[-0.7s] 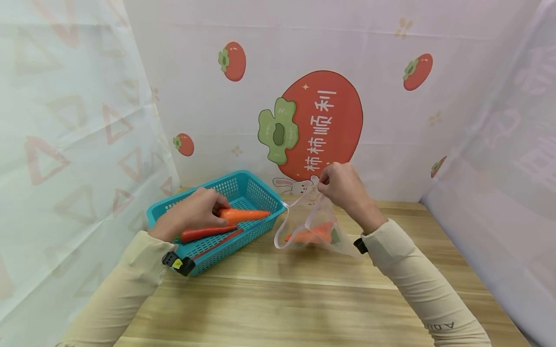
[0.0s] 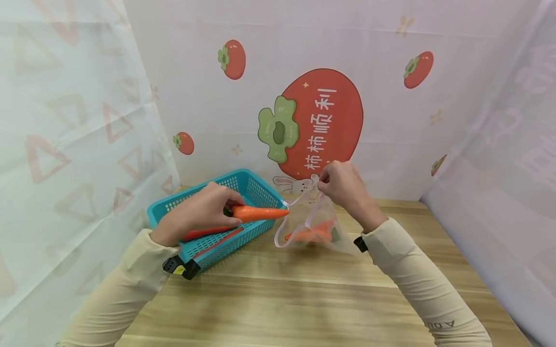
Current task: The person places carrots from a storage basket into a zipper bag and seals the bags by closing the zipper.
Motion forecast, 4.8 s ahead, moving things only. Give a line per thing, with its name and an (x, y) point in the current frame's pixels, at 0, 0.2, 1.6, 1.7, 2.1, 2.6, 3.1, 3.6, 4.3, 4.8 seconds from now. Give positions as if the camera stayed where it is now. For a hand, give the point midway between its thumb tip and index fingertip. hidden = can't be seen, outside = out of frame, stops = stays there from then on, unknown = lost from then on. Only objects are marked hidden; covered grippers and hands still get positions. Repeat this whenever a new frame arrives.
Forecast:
orange carrot with green leaves: (257, 213) (265, 215) (305, 216) (305, 216) (317, 227) stops
long red chili pepper: (218, 243) (218, 243) (218, 243) (218, 243) (218, 243) (218, 243) (218, 243) (218, 243) (231, 231) (224, 233)
left hand: (242, 221) (251, 222) (295, 220) (297, 219) (300, 213) (269, 200) (235, 213) (228, 230) stops

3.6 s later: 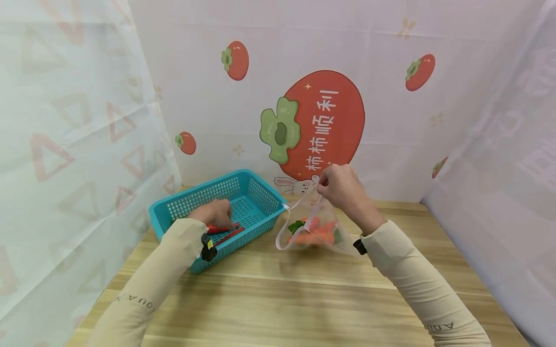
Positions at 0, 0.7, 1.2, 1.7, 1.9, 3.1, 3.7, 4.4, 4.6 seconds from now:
long red chili pepper: (225, 239) (234, 231) (226, 233) (223, 221) (222, 218) (235, 183) (250, 185) (272, 203) (276, 207)
left hand: (230, 229) (227, 235) (229, 233) (226, 219) (224, 213) (228, 182) (242, 184) (266, 205) (270, 210)

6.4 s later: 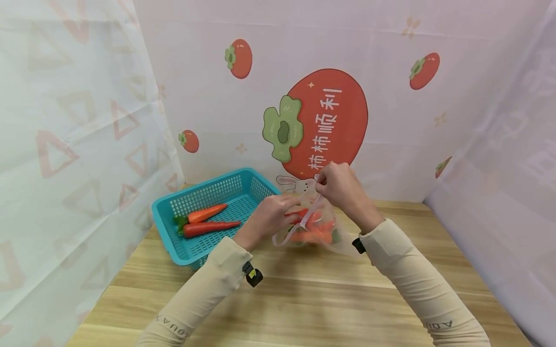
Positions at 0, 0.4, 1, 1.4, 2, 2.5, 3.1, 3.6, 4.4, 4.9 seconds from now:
long red chili pepper: (209, 227) (209, 227) (209, 227) (209, 227) (209, 227) (234, 214) (235, 206) (222, 196) (234, 184) (243, 175)
left hand: (303, 212) (295, 201) (252, 182) (238, 197) (228, 217) (227, 226) (230, 219) (219, 201) (218, 185) (219, 177)

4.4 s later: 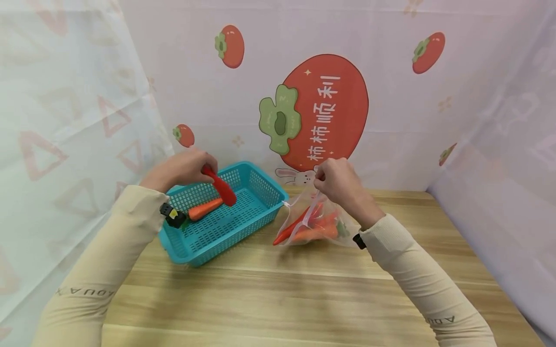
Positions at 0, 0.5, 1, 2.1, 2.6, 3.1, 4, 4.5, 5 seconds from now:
long red chili pepper: (221, 186) (229, 177) (236, 178) (269, 195) (278, 200) (289, 201) (298, 227) stops
left hand: (212, 182) (212, 175) (212, 176) (246, 197) (255, 201) (270, 204) (287, 207) (248, 185) (213, 186)
right hand: (314, 182) (315, 182) (315, 182) (314, 178) (315, 173) (316, 172) (316, 169) (325, 172) (329, 178)

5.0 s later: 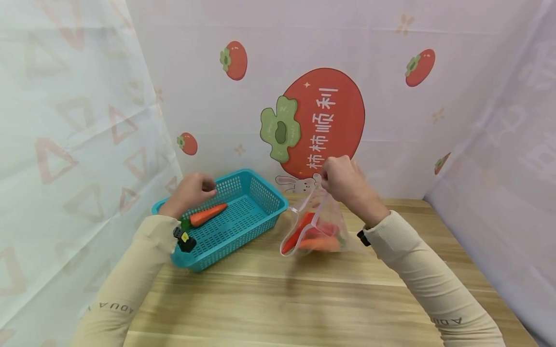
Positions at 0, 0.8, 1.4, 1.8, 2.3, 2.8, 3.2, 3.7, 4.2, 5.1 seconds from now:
orange carrot with green leaves: (207, 215) (207, 215) (210, 211) (209, 212) (213, 208) (212, 198) (214, 189) (230, 189) (245, 194) (282, 195)
left hand: (216, 191) (194, 210) (193, 221) (193, 224) (201, 216) (200, 207) (203, 199) (217, 199) (236, 204) (277, 205)

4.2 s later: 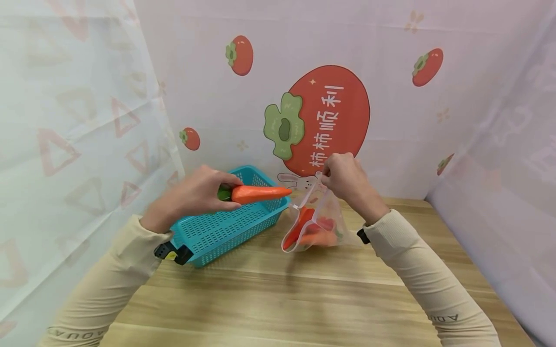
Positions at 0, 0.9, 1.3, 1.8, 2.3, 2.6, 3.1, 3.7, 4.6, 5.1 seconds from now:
orange carrot with green leaves: (257, 194) (295, 195) (307, 197) (317, 204) (324, 229) stops
left hand: (241, 202) (282, 203) (296, 204) (307, 209) (309, 209) (297, 204) (295, 209) (297, 208) (290, 195) (290, 196)
right hand: (324, 179) (321, 178) (322, 178) (322, 178) (324, 180) (324, 179) (324, 178) (326, 180) (349, 218) (347, 230)

